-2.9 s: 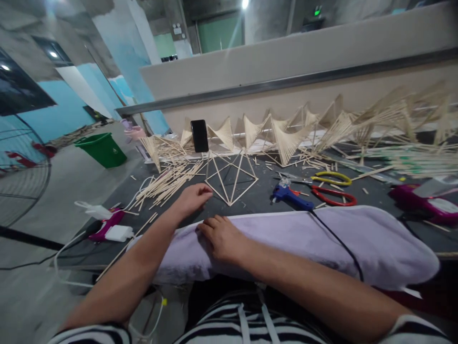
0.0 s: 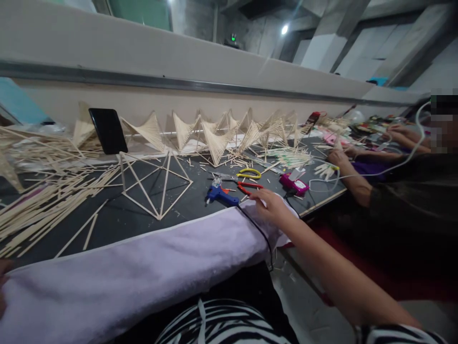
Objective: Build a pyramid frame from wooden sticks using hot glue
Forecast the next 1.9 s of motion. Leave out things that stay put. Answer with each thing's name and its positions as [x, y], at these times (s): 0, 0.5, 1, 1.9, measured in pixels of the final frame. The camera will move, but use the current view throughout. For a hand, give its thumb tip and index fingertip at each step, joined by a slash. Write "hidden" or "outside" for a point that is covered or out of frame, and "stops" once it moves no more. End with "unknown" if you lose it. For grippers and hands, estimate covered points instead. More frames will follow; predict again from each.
lavender towel: [168, 263] [170, 265] [176, 266] [158, 261]
right hand: [254, 202]/[245, 200] [253, 201]/[245, 192] [260, 204]/[252, 199] [230, 197]/[223, 186]

